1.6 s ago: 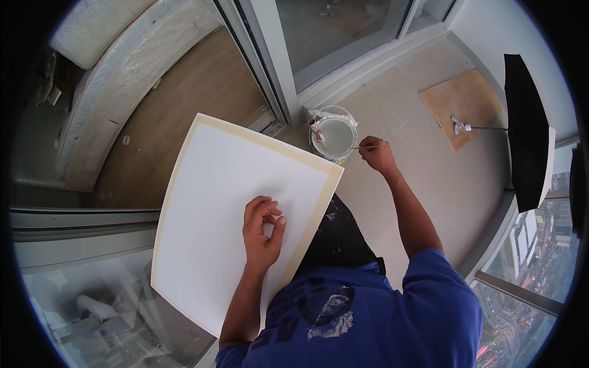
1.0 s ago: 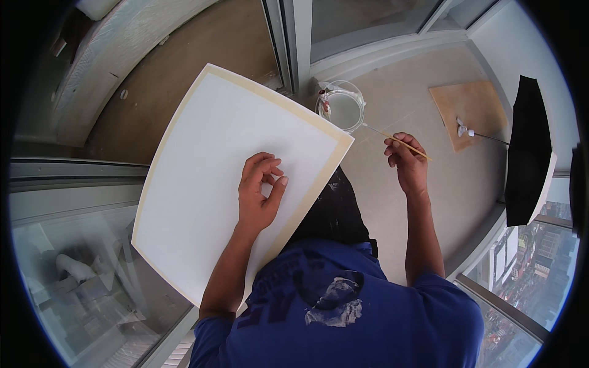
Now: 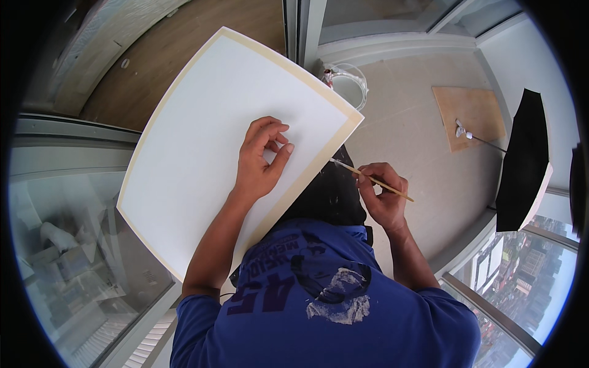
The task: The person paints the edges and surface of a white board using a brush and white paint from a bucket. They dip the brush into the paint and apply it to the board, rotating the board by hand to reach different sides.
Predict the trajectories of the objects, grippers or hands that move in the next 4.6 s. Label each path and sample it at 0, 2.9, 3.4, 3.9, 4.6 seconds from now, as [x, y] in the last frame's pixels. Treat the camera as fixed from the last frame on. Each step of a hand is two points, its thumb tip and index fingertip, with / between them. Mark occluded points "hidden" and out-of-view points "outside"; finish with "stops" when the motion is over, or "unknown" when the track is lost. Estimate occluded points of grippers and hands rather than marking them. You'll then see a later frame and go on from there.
thin wooden paintbrush: [372, 179] [379, 169] [381, 169] [370, 181] [384, 164]
right hand: [361, 175]/[363, 173] [367, 164]/[369, 162] [368, 163]/[370, 161] [358, 176]/[360, 172] [372, 159]/[374, 157]

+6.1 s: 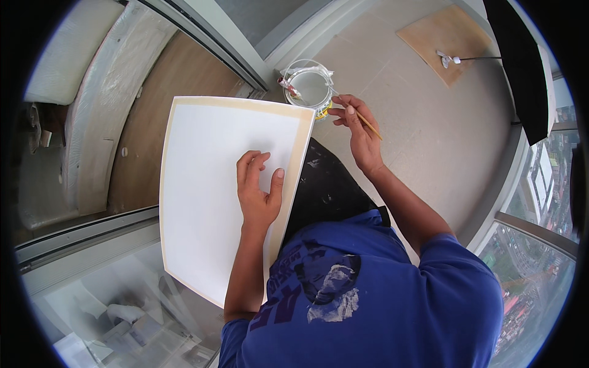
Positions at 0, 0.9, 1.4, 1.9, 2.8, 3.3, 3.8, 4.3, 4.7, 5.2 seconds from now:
thin wooden paintbrush: [357, 114] [338, 156] [338, 168] [372, 142] [346, 90] [340, 85] [334, 81] [328, 78] [344, 96] [351, 90]
left hand: [278, 169]/[268, 155] [279, 166]/[272, 152] [278, 166]/[272, 153] [274, 165]/[269, 153] [253, 173]/[244, 163] [250, 174]/[242, 165] [251, 174]/[243, 165] [252, 174]/[243, 164] [253, 174]/[244, 163] [258, 166]/[250, 157]
right hand: [350, 108]/[339, 97] [333, 157]/[329, 129] [333, 168]/[326, 142] [360, 147]/[362, 122] [335, 87]/[333, 87] [315, 93]/[318, 97] [318, 95]/[319, 98] [322, 83]/[323, 84] [341, 98]/[339, 95] [348, 90]/[348, 92]

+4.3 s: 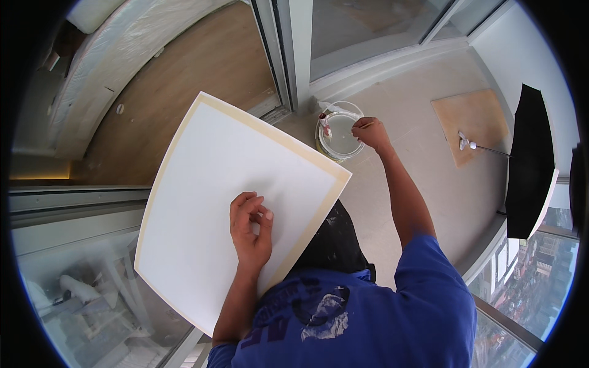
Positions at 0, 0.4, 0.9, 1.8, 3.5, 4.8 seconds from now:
thin wooden paintbrush: [362, 127] [370, 152] [377, 147] [403, 195] [354, 259] [361, 254]
left hand: [268, 211]/[262, 198] [269, 212]/[263, 198] [275, 204]/[270, 192] [280, 210]/[275, 197] stops
right hand: [354, 129]/[354, 130] [366, 152]/[365, 149] [375, 146]/[373, 148] [402, 192]/[400, 188] [347, 253]/[343, 251] [350, 249]/[346, 244]

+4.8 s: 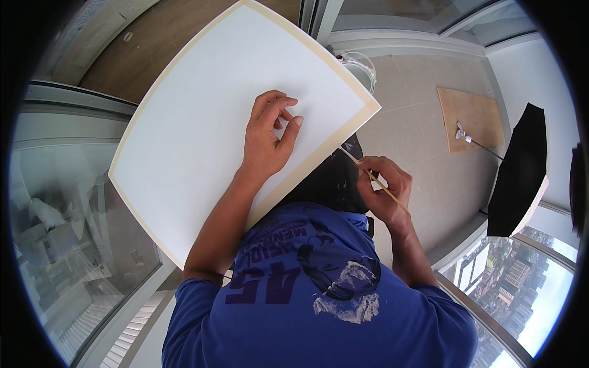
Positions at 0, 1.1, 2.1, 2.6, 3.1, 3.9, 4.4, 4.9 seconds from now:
thin wooden paintbrush: [375, 179] [377, 176] [367, 182] [372, 175] [372, 179] [376, 177] [374, 176] [362, 188]

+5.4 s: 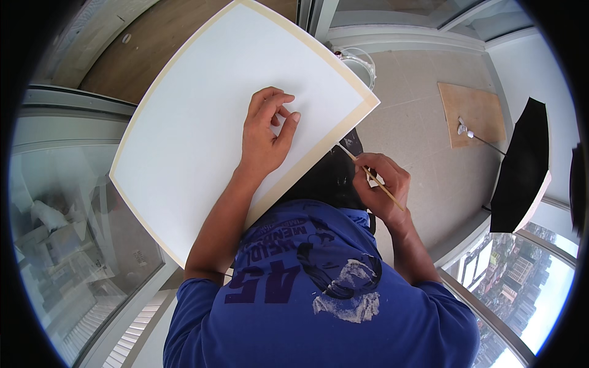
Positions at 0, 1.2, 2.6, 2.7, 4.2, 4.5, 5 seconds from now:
thin wooden paintbrush: [371, 176] [370, 175] [358, 184] [358, 184] [324, 150] [309, 141] [288, 128]
left hand: [294, 115]/[293, 100] [293, 115]/[292, 100] [297, 121]/[298, 105] [296, 121]/[298, 105] [306, 128]/[315, 138] [294, 115]/[308, 127] [280, 106]/[290, 119]
right hand: [361, 170]/[359, 162] [361, 167]/[361, 160] [349, 177]/[351, 171] [348, 178]/[350, 171] [315, 144]/[318, 134] [320, 147]/[315, 131] [338, 169]/[354, 138]

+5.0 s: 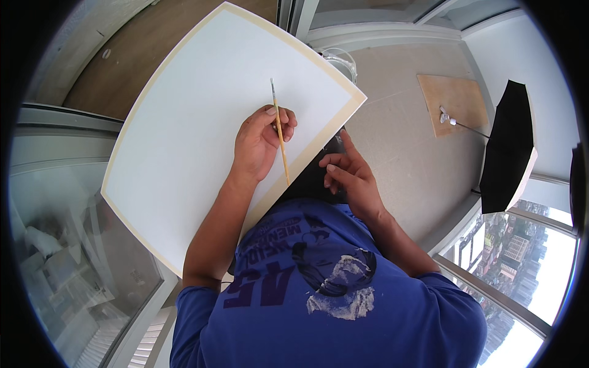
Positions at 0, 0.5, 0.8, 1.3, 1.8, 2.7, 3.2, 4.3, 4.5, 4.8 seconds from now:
thin wooden paintbrush: [280, 131] [285, 134] [286, 135] [285, 136] [270, 133] [278, 125] [351, 73] [350, 82] [359, 93] [363, 98]
left hand: [270, 110]/[281, 121] [274, 112]/[287, 124] [277, 112]/[289, 125] [276, 112]/[287, 126] [262, 112]/[272, 124] [254, 111]/[275, 110] [254, 117]/[261, 100] [256, 115]/[263, 97] [258, 115]/[264, 96] [261, 115]/[267, 96]
right hand: [331, 167]/[342, 135] [328, 171]/[337, 135] [328, 177]/[335, 138] [325, 188]/[323, 151] [344, 161]/[341, 158] [277, 131]/[272, 117] [346, 72]/[346, 70] [344, 80]/[344, 79] [355, 91]/[354, 90] [361, 97]/[360, 96]

